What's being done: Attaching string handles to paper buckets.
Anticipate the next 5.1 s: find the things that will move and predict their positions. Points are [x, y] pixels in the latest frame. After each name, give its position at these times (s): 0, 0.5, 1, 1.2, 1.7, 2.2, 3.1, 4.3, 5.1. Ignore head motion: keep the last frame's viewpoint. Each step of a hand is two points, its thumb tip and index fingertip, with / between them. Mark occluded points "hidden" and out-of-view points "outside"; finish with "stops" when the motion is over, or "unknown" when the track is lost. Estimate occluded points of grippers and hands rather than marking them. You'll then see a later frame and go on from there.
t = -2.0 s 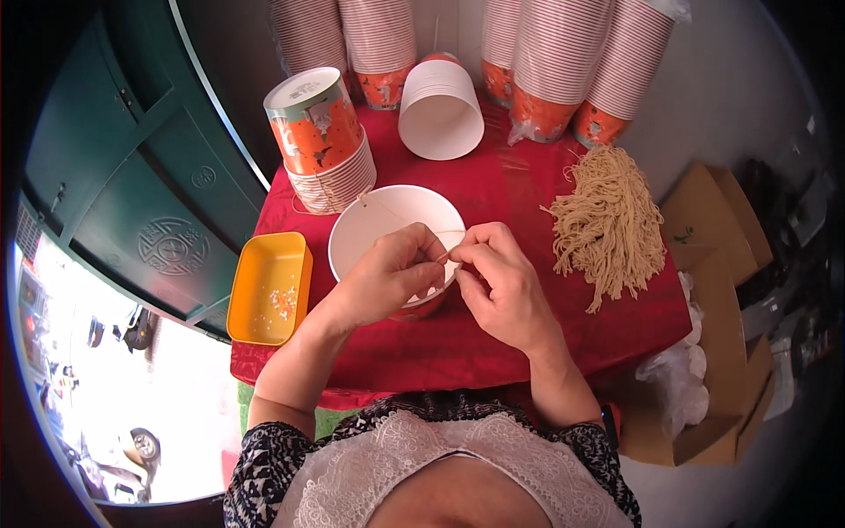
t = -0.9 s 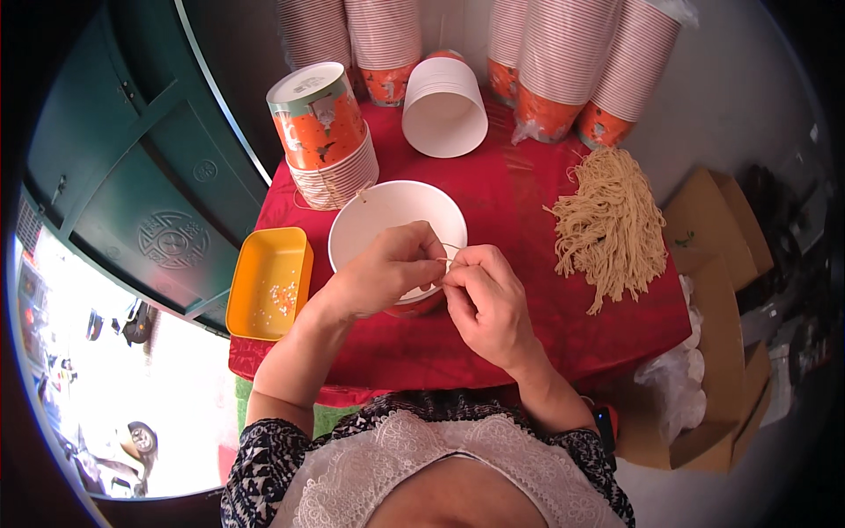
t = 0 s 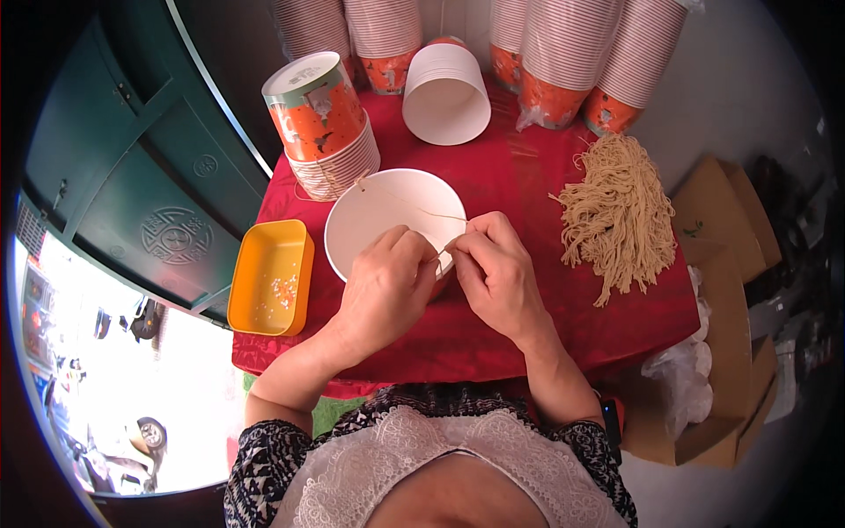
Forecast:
beige string handle: [446, 216] [443, 223] [431, 230] [431, 228] [428, 230] [424, 230] [429, 225] [447, 216] [454, 217]
left hand: [423, 263]/[424, 256] [434, 268]/[424, 261] [416, 255]/[415, 259] [415, 250]/[414, 253] [415, 265]/[410, 258] [421, 279]/[422, 275] [422, 280]/[426, 270] [410, 284]/[412, 286] [364, 272]/[345, 240]
right hand: [458, 253]/[457, 244] [451, 267]/[452, 258] [458, 293]/[462, 293] [457, 292]/[459, 291] [452, 269]/[453, 267] [443, 267]/[446, 261] [440, 273]/[439, 271] [473, 242]/[482, 244] [454, 273]/[454, 258]

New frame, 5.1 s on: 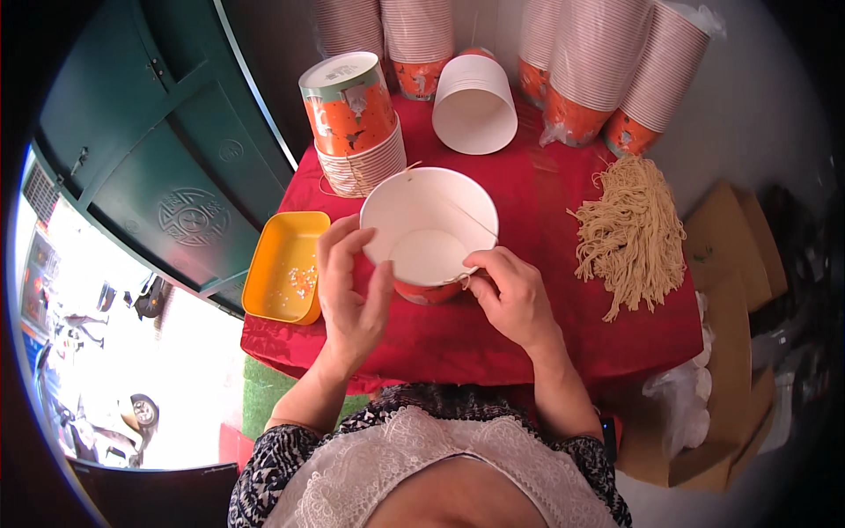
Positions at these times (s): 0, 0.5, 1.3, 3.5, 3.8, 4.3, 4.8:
orange Halloween paper bucket: [429, 234] [429, 189] [253, 107] [348, 102] stops
beige string handle: [475, 222] [522, 260] [255, 178] hidden hidden hidden hidden
left hand: [385, 266]/[371, 234] [377, 272]/[373, 257] [206, 137]/[202, 134] [327, 82]/[325, 77] [326, 84]/[325, 80] [320, 100]/[327, 85] [372, 179]/[371, 172]
right hand: [471, 276]/[473, 260] [500, 255]/[496, 254] [541, 294]/[537, 285] [535, 305]/[528, 303] stops

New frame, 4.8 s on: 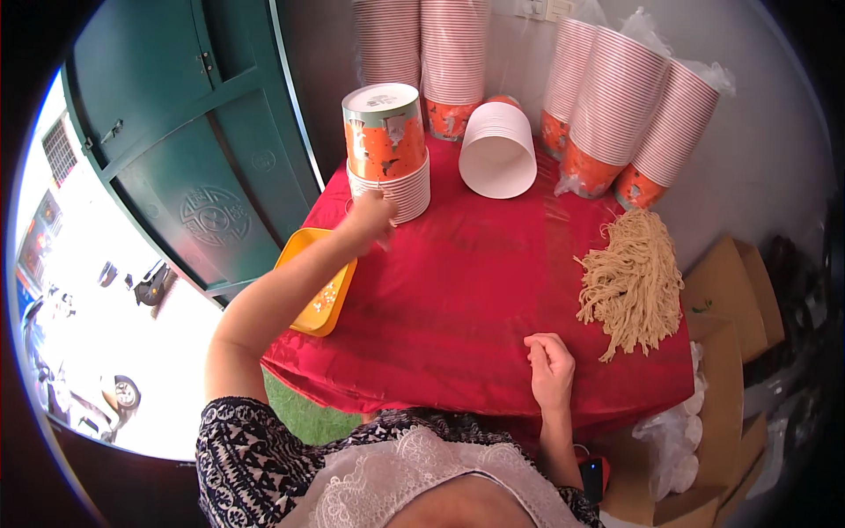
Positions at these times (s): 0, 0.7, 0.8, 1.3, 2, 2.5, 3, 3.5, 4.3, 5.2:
orange Halloween paper bucket: [498, 161] [498, 161] [498, 161] [498, 161] [496, 161] [513, 176] [521, 258] [501, 280] [484, 294] [484, 294]
left hand: [395, 210]/[395, 203] [430, 210]/[383, 181] [435, 214]/[388, 184] [469, 236]/[470, 238] [478, 136]/[483, 130] [490, 148]/[492, 140] [486, 206]/[490, 197] [445, 242]/[440, 244] [400, 316]/[407, 322] [406, 343]/[410, 352]
right hand: [535, 344]/[528, 342] [532, 344]/[527, 342] [533, 344]/[528, 342] [533, 346]/[527, 343] [515, 351]/[514, 347] [515, 350]/[513, 346] [514, 346]/[513, 344] [528, 345]/[525, 342] [614, 328]/[616, 324] [610, 311]/[613, 310]

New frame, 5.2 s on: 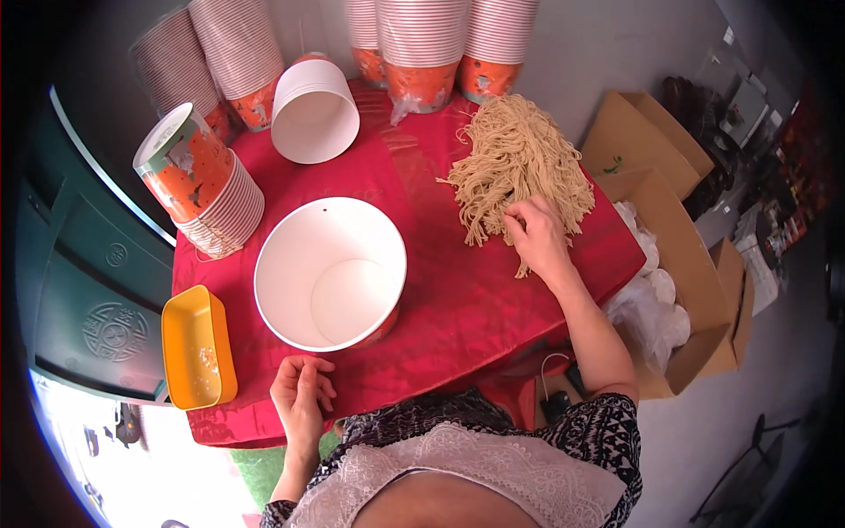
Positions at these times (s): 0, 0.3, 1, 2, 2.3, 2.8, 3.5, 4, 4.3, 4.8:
beige string handle: hidden [513, 219] [434, 306] [450, 319] [456, 317] [453, 314] [451, 312] [452, 315] stops
left hand: [306, 361]/[317, 366] [308, 363]/[320, 367] [356, 380]/[354, 358] [321, 353]/[313, 347] [324, 359]/[308, 347] [302, 352]/[293, 344] [320, 344]/[323, 331] [349, 349]/[368, 333] [363, 349]/[367, 343] [357, 330]/[359, 325]
right hand: [509, 218]/[512, 214] [500, 221]/[503, 220] [377, 368]/[386, 368] [400, 367]/[412, 377] [407, 365]/[418, 375] [404, 362]/[414, 370] [401, 358]/[412, 368] [397, 358]/[407, 367] [395, 357]/[402, 365] [393, 354]/[398, 360]

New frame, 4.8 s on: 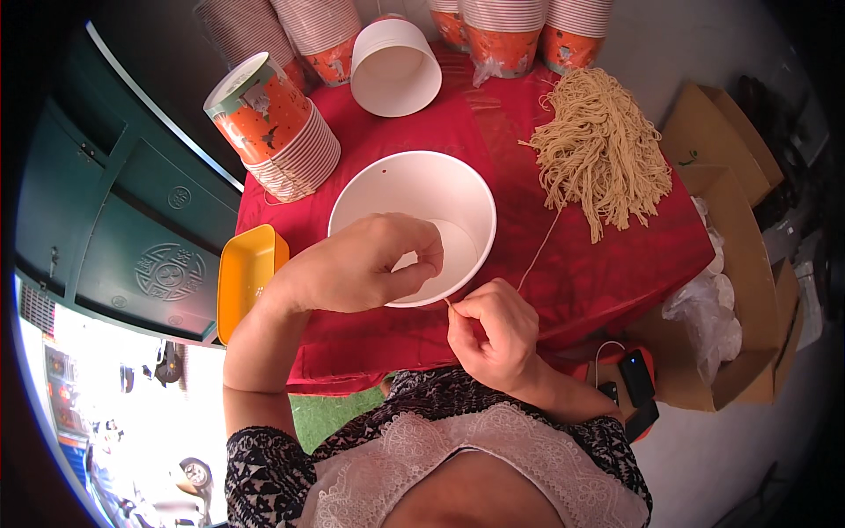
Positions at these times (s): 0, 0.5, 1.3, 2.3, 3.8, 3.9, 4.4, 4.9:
orange Halloween paper bucket: [412, 230] [409, 231] [407, 231] [370, 171] [375, 162] stops
beige string handle: [524, 277] [521, 281] [517, 275] [427, 164] [435, 146] [433, 137] stops
left hand: [426, 275]/[428, 271] [428, 279]/[435, 273] [430, 292]/[432, 289] [405, 151]/[401, 156] [425, 154]/[429, 159] [430, 156]/[433, 159] [426, 152]/[420, 156] [428, 151]/[424, 154]
right hand: [458, 307]/[463, 312] [451, 303]/[462, 311] [446, 301]/[453, 306] [429, 162]/[433, 165] [438, 139]/[446, 144] [430, 134]/[440, 140] [448, 144]/[440, 140] [442, 145]/[443, 140]

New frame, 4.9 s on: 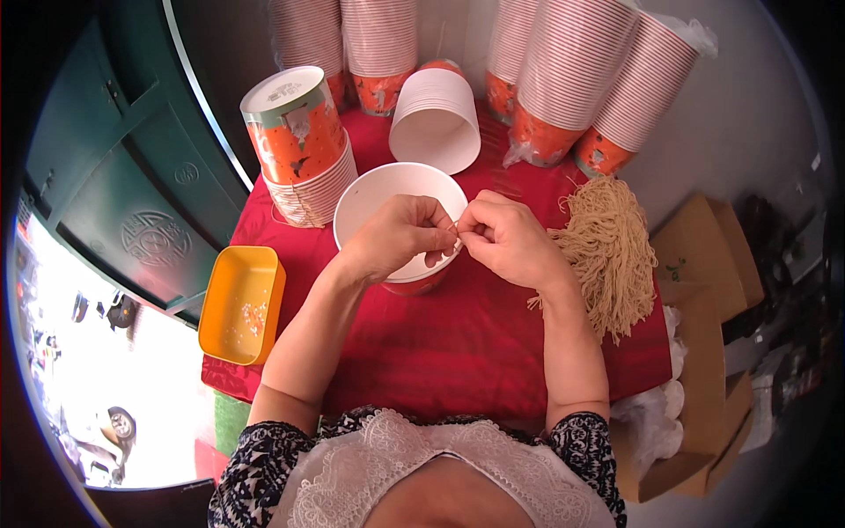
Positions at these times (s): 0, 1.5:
beige string handle: [457, 228] [457, 211]
left hand: [453, 243]/[449, 244] [449, 226]/[443, 219]
right hand: [466, 237]/[469, 233] [460, 225]/[445, 218]

